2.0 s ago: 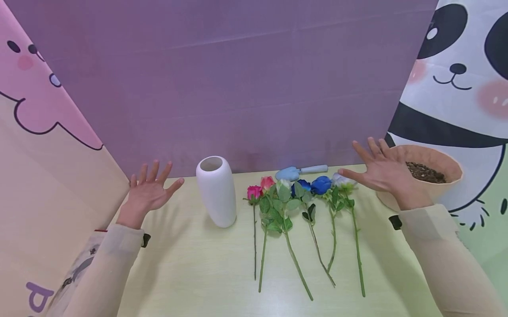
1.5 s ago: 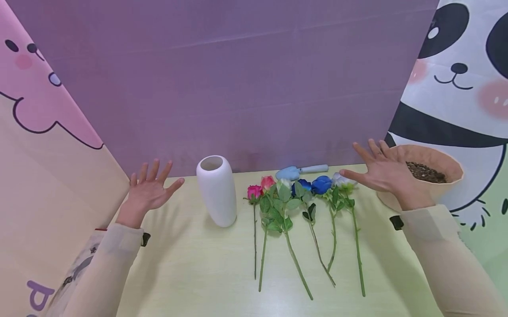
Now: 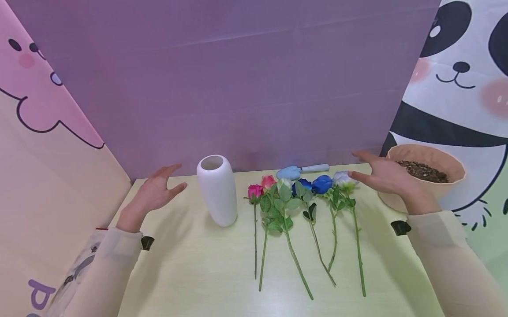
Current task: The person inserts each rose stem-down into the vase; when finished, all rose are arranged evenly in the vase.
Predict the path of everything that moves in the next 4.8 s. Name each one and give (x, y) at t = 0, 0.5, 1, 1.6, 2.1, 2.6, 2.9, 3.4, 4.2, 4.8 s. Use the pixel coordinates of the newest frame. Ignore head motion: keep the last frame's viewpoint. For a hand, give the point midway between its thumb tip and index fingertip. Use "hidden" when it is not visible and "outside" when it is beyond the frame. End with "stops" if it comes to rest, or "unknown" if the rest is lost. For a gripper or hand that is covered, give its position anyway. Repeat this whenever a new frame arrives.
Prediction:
left hand: (195, 173) (201, 174) (205, 174) (211, 173) (213, 172) stops
right hand: (355, 162) (354, 166) (354, 175) (357, 185) (357, 191) (358, 199) (359, 204) (360, 212) (362, 217) (360, 219)

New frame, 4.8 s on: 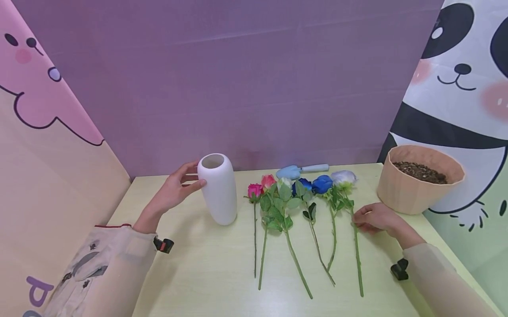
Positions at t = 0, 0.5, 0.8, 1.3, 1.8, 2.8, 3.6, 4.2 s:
pale blue-white rose: (352, 214) (353, 213) (352, 211) (352, 204) (349, 192) (340, 178) (333, 164) (325, 156)
right hand: (359, 219) (359, 214) (359, 209) (356, 202) (355, 191) (346, 175) (337, 164) (331, 153)

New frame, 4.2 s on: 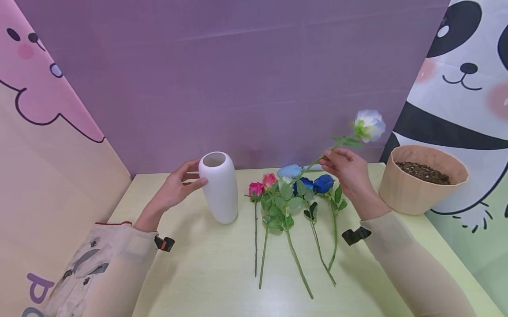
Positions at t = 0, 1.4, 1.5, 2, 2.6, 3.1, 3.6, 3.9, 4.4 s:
pale blue-white rose: (327, 155) (309, 132) (306, 131) (299, 125) (283, 129) (272, 132) (269, 130) (264, 127) (255, 126)
right hand: (333, 153) (315, 132) (314, 131) (305, 127) (290, 130) (279, 132) (273, 131) (269, 130) (261, 130)

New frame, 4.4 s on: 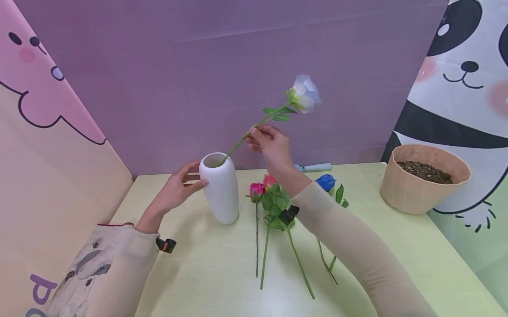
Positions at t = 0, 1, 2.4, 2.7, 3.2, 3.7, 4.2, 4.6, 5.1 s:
pale blue-white rose: (256, 127) (235, 134) (227, 144) stops
right hand: (261, 130) (241, 144) (251, 155) (258, 157) (271, 161) (285, 165) (297, 168) (302, 169) (306, 169)

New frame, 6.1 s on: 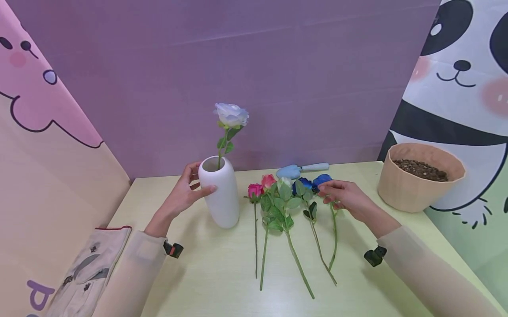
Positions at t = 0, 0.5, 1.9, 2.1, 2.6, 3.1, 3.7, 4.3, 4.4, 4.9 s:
blue rose with light green leaves: (333, 215) (333, 215) (333, 215) (333, 215) (333, 214) (334, 213) (334, 212) (331, 209) (330, 207) (328, 201)
right hand: (326, 187) (332, 197) (343, 218) (342, 218) (339, 220) (340, 218) (339, 212) (336, 207) (336, 205) (335, 199)

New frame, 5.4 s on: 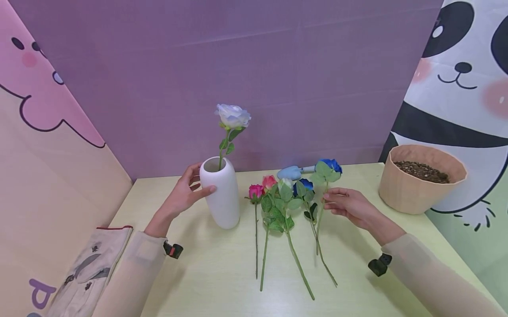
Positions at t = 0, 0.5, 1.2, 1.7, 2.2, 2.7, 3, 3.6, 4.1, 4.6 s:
blue rose with light green leaves: (325, 194) (316, 185) (309, 173) (303, 162) (297, 154) (291, 144) (287, 140) (282, 135) (271, 136) (254, 143)
right hand: (331, 194) (323, 185) (318, 172) (310, 164) (305, 154) (299, 145) (294, 141) (289, 135) (276, 138) (260, 145)

